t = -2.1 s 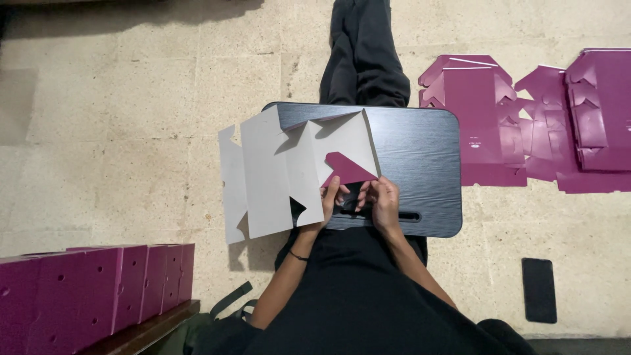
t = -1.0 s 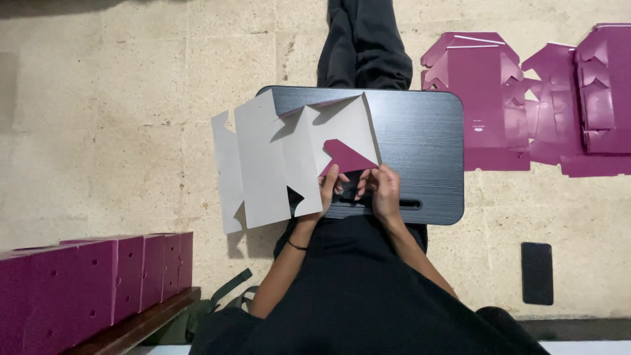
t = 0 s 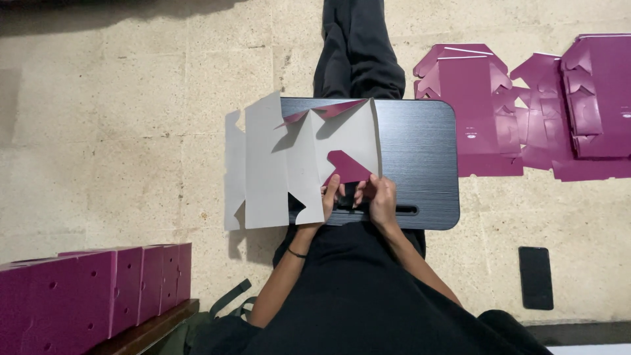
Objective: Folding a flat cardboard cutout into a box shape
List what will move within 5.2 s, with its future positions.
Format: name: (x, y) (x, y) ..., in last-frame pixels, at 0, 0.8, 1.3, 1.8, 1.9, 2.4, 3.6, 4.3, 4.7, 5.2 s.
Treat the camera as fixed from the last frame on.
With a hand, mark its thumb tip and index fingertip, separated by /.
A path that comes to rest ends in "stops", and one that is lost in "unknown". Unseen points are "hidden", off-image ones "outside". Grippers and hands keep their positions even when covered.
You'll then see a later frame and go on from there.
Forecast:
magenta and white cardboard box cutout: (300, 161) (320, 142) (320, 153) (316, 164) (318, 161) (319, 165) stops
left hand: (339, 172)/(348, 191) (353, 197)/(341, 187) (347, 195)/(343, 186) (334, 180)/(335, 205) (340, 182)/(340, 205) (331, 178)/(341, 200) (337, 177)/(345, 199) stops
right hand: (372, 174)/(358, 188) (373, 171)/(362, 189) (379, 169)/(371, 189) (351, 188)/(353, 200) (343, 191)/(348, 203) (344, 186)/(344, 199) stops

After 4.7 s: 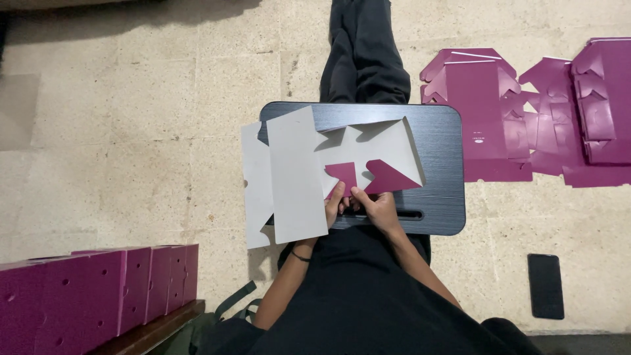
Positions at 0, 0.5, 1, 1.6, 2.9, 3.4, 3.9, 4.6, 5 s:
magenta and white cardboard box cutout: (325, 171) (325, 171) (325, 170) (324, 170) (349, 157) (347, 159) (362, 156) (373, 153) (375, 152)
left hand: (342, 181)/(350, 203) (342, 182)/(350, 203) (342, 180)/(350, 203) (342, 181)/(349, 202) (332, 186)/(335, 178) (335, 180)/(341, 204) stops
right hand: (353, 188)/(353, 198) (352, 188)/(353, 199) (352, 188)/(353, 198) (352, 188)/(353, 198) (381, 178)/(367, 199) (349, 189)/(354, 207) (359, 186)/(359, 204) (355, 186)/(353, 202) (356, 186)/(353, 201)

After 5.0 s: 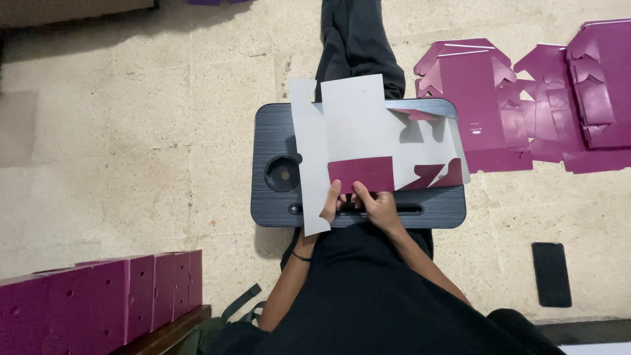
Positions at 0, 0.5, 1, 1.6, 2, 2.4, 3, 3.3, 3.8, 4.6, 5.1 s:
magenta and white cardboard box cutout: (373, 149) (397, 150) (401, 146) (398, 143) (400, 145) (402, 147) (400, 143) (399, 143) (401, 142) (396, 145) (399, 150)
left hand: (335, 178)/(345, 199) (350, 193)/(298, 157) (330, 181)/(338, 178) (336, 181)/(317, 155) (342, 181)/(342, 178) (336, 175)/(344, 188) (336, 174)/(341, 188) (335, 173)/(340, 190) (336, 173)/(341, 192) (337, 179)/(340, 198) (335, 182)/(335, 203)
right hand: (356, 184)/(354, 199) (381, 173)/(372, 192) (385, 174)/(377, 191) (381, 174)/(372, 189) (359, 184)/(361, 189) (355, 186)/(358, 192) (379, 172)/(359, 177) (385, 173)/(360, 181) (381, 177)/(367, 166) (355, 190)/(360, 204) (348, 196)/(351, 200)

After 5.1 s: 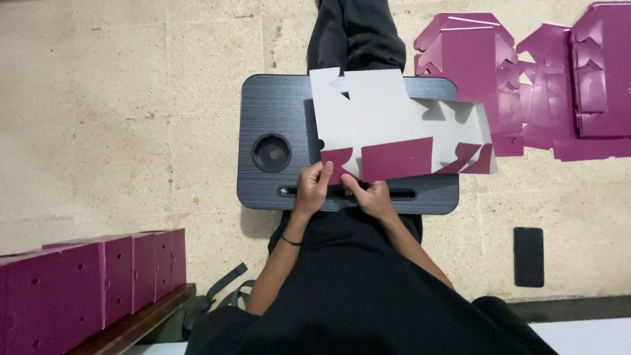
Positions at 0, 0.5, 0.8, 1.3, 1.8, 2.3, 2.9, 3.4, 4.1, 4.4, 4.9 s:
magenta and white cardboard box cutout: (396, 130) (339, 134) (316, 125) (278, 142) (287, 147) stops
left hand: (328, 162)/(326, 184) (276, 156)/(304, 156) (310, 166)/(320, 182) (310, 159)/(323, 184) (340, 162)/(335, 165) (332, 163)/(338, 180) (351, 171)/(348, 184) (345, 170)/(343, 187) (336, 167)/(344, 185) (328, 165)/(340, 183) (331, 164)/(340, 183)
right hand: (340, 177)/(343, 181) (362, 195)/(361, 184) (374, 159)/(371, 157) (337, 178)/(332, 177) (346, 167)/(343, 181) (349, 171)/(345, 181) (345, 174)/(344, 190) (342, 171)/(345, 190) (341, 171)/(343, 190) (341, 171)/(342, 190) (346, 168)/(345, 186)

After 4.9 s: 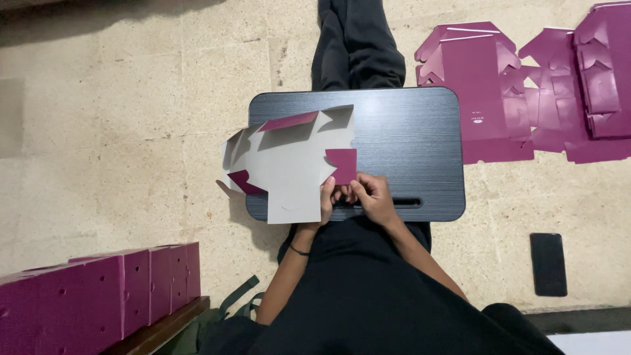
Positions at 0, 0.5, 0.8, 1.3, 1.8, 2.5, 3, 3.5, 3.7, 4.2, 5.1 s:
left hand: (336, 175)/(346, 193) (345, 173)/(338, 165) (345, 174)/(339, 166) (347, 176)/(341, 167) (346, 176)/(341, 168) (340, 169)/(340, 182) (341, 171)/(341, 174) (341, 171)/(343, 186) (345, 178)/(343, 175) (355, 181)/(330, 167) (357, 178)/(336, 172)
right hand: (349, 178)/(349, 196) (356, 173)/(356, 193) (353, 177)/(352, 194) (356, 182)/(352, 195) (354, 181)/(350, 194) (352, 175)/(349, 195) (351, 174)/(351, 196) (353, 173)/(352, 196) (357, 169)/(354, 192) (357, 167)/(354, 187) (359, 166)/(355, 185)

